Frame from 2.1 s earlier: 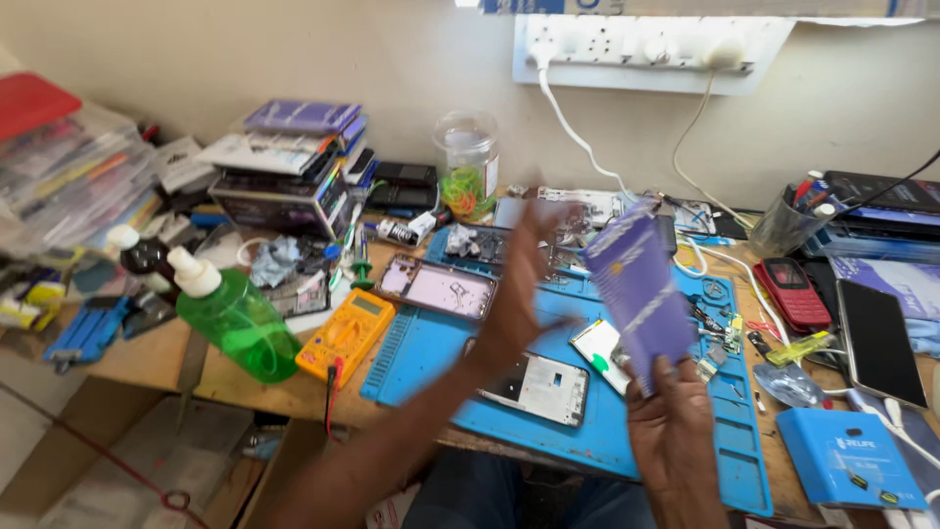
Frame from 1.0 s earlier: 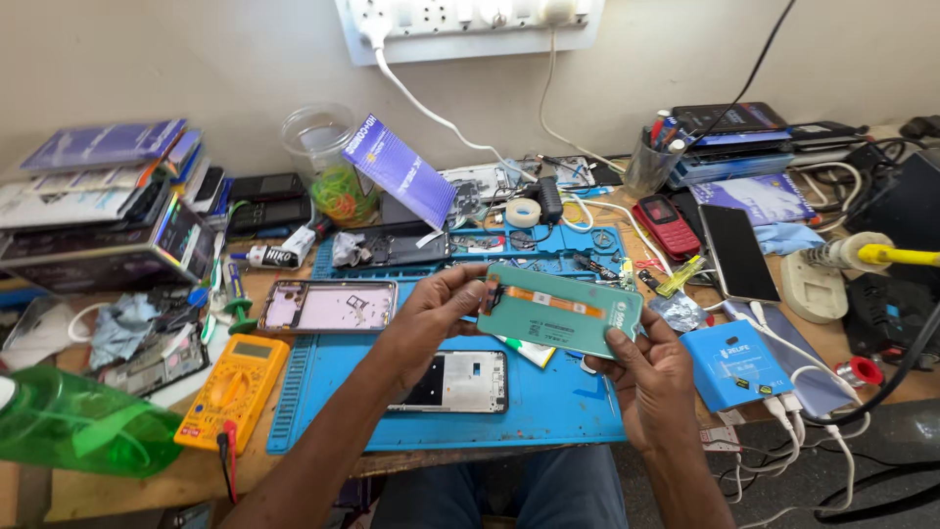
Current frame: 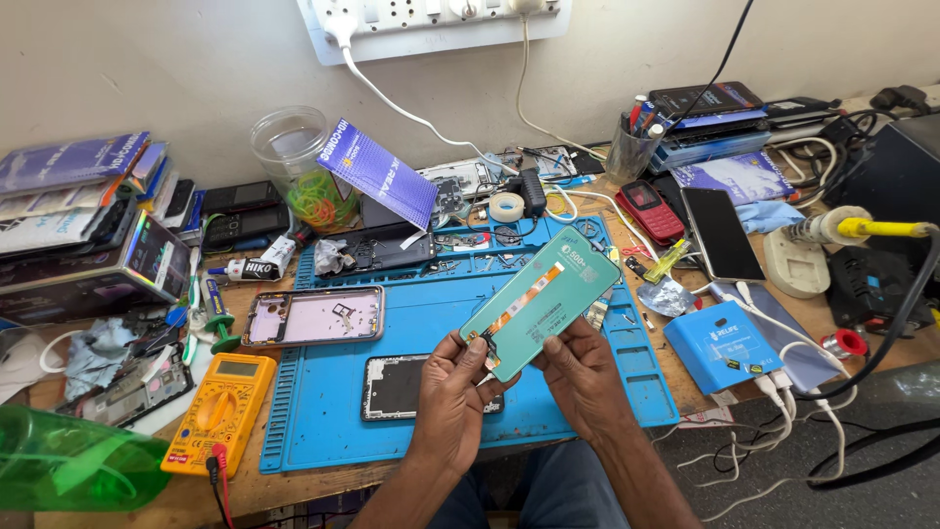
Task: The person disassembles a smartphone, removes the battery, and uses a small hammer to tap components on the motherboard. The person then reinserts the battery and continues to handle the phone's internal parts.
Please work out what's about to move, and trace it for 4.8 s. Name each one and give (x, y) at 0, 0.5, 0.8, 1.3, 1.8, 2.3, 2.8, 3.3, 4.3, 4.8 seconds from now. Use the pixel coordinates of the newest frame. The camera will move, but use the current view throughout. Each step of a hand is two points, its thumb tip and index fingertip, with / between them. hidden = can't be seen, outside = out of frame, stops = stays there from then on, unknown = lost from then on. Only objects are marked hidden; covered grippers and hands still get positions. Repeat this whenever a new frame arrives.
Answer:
green-backed phone display panel: (539, 303) (543, 309) (549, 312) (607, 305) (605, 310) (608, 307) (598, 306) (620, 347) (481, 328) (515, 294)
phone frame with motherboard: (419, 386) (419, 386) (419, 386) (419, 386) (419, 386) (419, 386) (438, 368) (441, 353) (444, 346) (448, 338)
left hand: (477, 338)/(487, 335) (524, 373)/(534, 359) (527, 399)/(526, 365) (395, 421)/(380, 325) (392, 449)/(384, 341) (391, 442)/(389, 345) (387, 415)/(385, 331) (405, 392)/(403, 302) (425, 379)/(420, 289) (420, 363)/(415, 280)
right hand: (549, 338)/(537, 319) (596, 318)/(524, 301) (611, 313)/(534, 302) (628, 335)/(597, 283) (617, 346)/(594, 307) (614, 348)/(592, 298) (598, 353)/(598, 301) (588, 405)/(614, 324) (506, 408)/(501, 301) (527, 376)/(513, 283)

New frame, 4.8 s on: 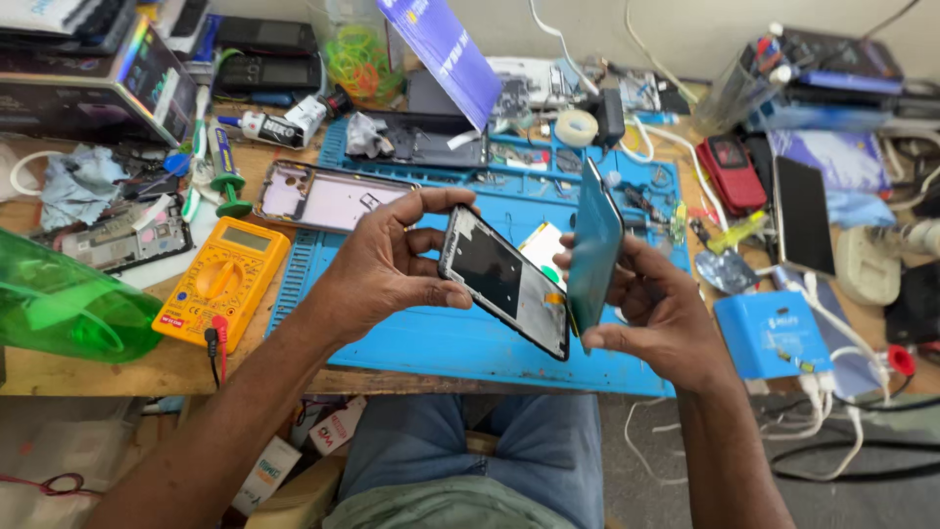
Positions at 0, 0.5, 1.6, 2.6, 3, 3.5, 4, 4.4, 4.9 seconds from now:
green-backed phone display panel: (593, 250) (592, 212) (529, 223) (505, 165) hidden hidden hidden hidden hidden
phone frame with motherboard: (504, 282) (518, 267) (525, 229) (503, 165) (512, 188) (521, 200) (529, 203) (529, 210) (525, 196)
left hand: (468, 305)/(475, 203) (476, 301)/(487, 174) (469, 177)/(474, 132) (476, 155)/(505, 133) (457, 152)/(537, 146) (484, 172)/(531, 181) (496, 170)/(549, 198) (496, 173)/(548, 186) (484, 174)/(545, 189)
right hand: (587, 347)/(589, 235) (584, 345)/(607, 196) (518, 289)/(556, 209) (528, 267)/(540, 214) (570, 219)/(568, 190) (520, 168)/(523, 130) (537, 163)/(537, 148) (539, 162)/(539, 148) (541, 211)/(558, 168)

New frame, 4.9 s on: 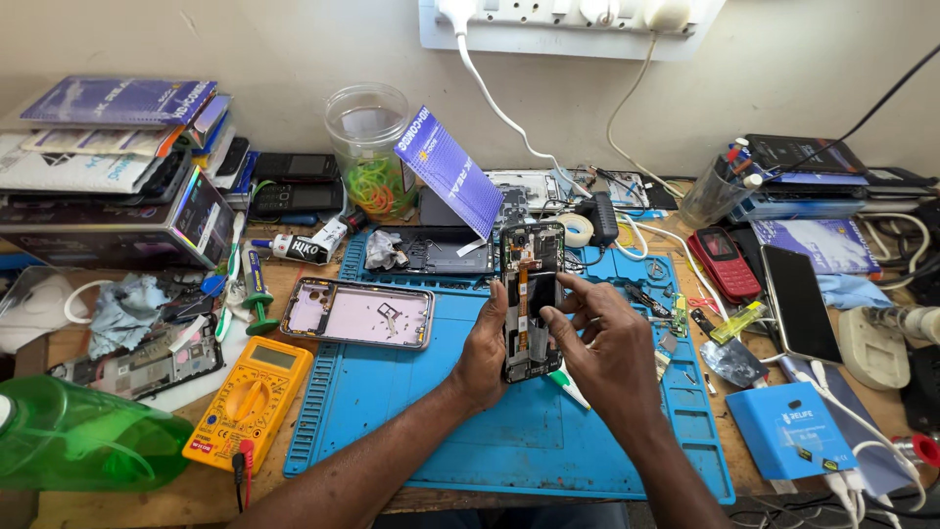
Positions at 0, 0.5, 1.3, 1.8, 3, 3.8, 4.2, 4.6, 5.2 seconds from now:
phone frame with motherboard: (532, 301) (517, 297) (532, 305) (546, 315) (549, 325) (544, 325) (541, 328) (537, 317) (532, 319)
left hand: (493, 283)/(549, 292) (470, 276)/(543, 261) (494, 297)/(543, 290) (508, 294)/(565, 311) (520, 299)/(564, 311) (521, 299)/(561, 291) (519, 303)/(553, 286) (507, 287)/(557, 307) (520, 296)/(551, 296)
right hand: (547, 316)/(559, 275) (530, 349)/(541, 342) (552, 315)/(560, 291) (599, 266)/(585, 275) (553, 295)/(557, 280) (552, 305)/(547, 281) (551, 312)/(544, 288) (542, 293)/(535, 272) (545, 295)/(546, 281)

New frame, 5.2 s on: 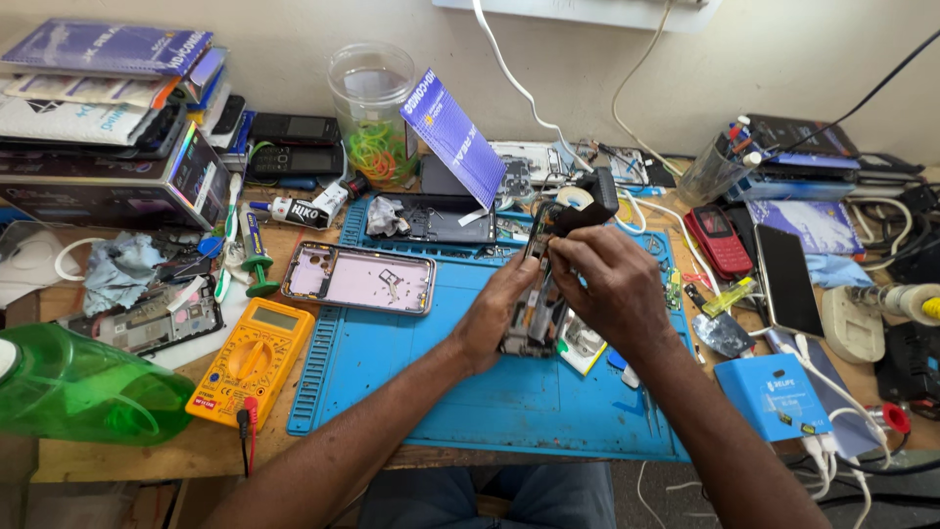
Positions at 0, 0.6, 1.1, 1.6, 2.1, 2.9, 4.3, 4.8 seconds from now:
phone frame with motherboard: (538, 287) (537, 257) (530, 260) (525, 261) (519, 265) (535, 277) (540, 271) (461, 209)
left hand: (528, 263)/(557, 265) (525, 253)/(534, 238) (517, 257)/(527, 238) (514, 259)/(526, 234) (512, 261)/(523, 238) (527, 282)/(534, 233) (526, 293)/(531, 225) (460, 232)/(443, 173)
right hand: (553, 262)/(556, 248) (530, 306)/(541, 301) (525, 290)/(547, 274) (530, 284)/(560, 257) (537, 271)/(555, 228) (558, 282)/(549, 220) (544, 281)/(551, 254) (567, 360)/(585, 298)

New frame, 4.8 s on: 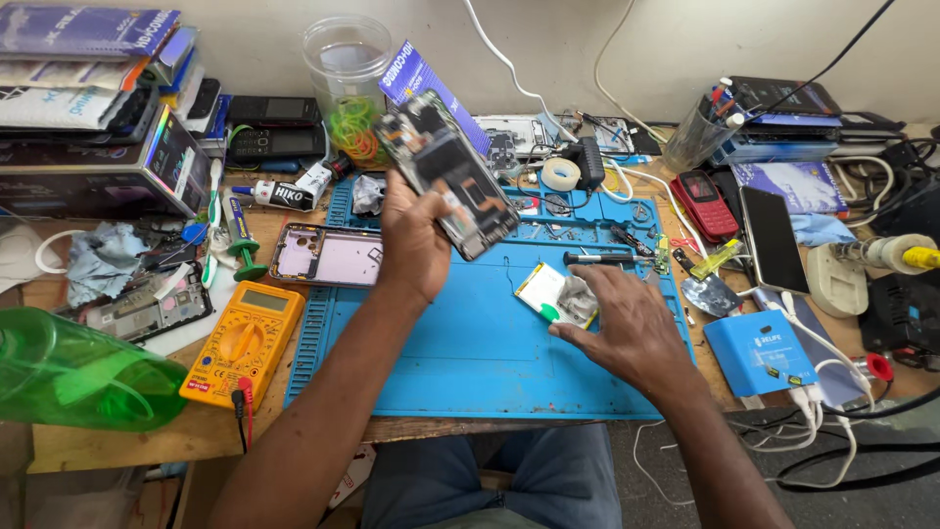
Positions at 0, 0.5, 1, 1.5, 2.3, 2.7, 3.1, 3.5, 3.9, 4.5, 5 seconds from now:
phone frame with motherboard: (446, 175) (437, 169) (457, 193) (460, 202) (508, 268) (524, 279) (524, 279) (524, 279) (514, 261) stops
white phone battery with green tab: (549, 295) (549, 295) (561, 310) (624, 281) (685, 293) (630, 297) (660, 264) (624, 211) (693, 260) (659, 271) (670, 267)
crumpled white tissue: (577, 300) (604, 245) (590, 246) stops
left hand: (447, 203)/(427, 144) (433, 193)/(417, 136) (457, 208)/(446, 159) (464, 216)/(450, 167) (509, 255)/(488, 194) (540, 264)/(538, 271) (534, 259)/(527, 266) (542, 267)/(539, 273) (508, 268)/(506, 191) (505, 257)/(491, 183) (508, 227)/(482, 188)
right hand: (559, 327)/(575, 265) (569, 318)/(577, 269) (555, 293)/(556, 271) (635, 256)/(617, 237) (639, 253)/(616, 234) (593, 255)/(574, 231) (620, 253)/(643, 207) (549, 255)/(599, 169) (643, 270)/(669, 215) (618, 296)/(650, 232) (632, 268)/(620, 248)

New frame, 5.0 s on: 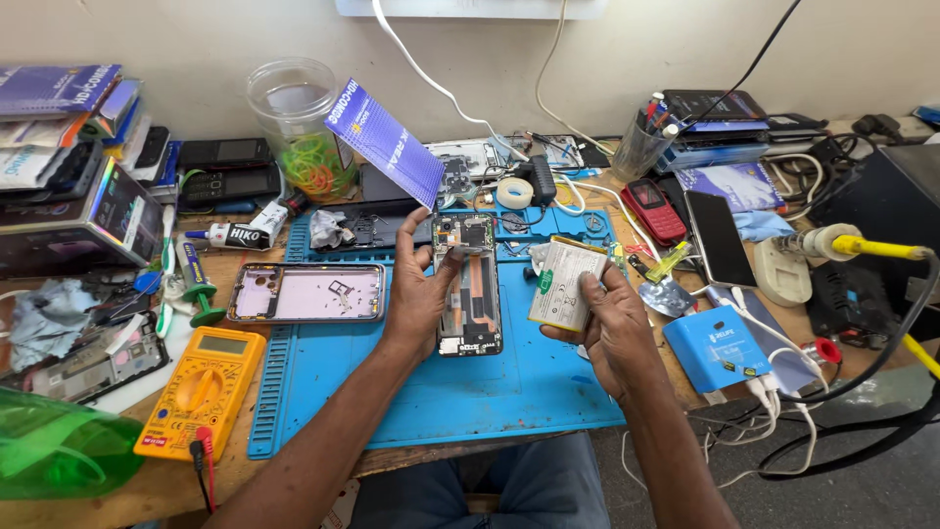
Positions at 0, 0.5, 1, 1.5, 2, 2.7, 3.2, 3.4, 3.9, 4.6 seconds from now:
white phone battery with green tab: (567, 285) (482, 293) (558, 274) (487, 286) (470, 291) stops
left hand: (462, 251)/(435, 216) (438, 243)/(438, 234) (437, 241)/(436, 228) (439, 238)/(441, 230) (436, 239)/(438, 231) (434, 243)/(436, 232) (435, 240)/(436, 226) (435, 236)/(439, 225) (439, 241)/(440, 234) (438, 241)/(442, 234)
right hand: (583, 280)/(572, 261) (492, 297)/(494, 270) (554, 264)/(538, 261) (505, 285)/(506, 258) (484, 291)/(486, 271) (477, 299)/(488, 266) (492, 263)/(492, 243) (488, 255)/(490, 236) (482, 268)/(484, 246) (473, 278)/(465, 251)

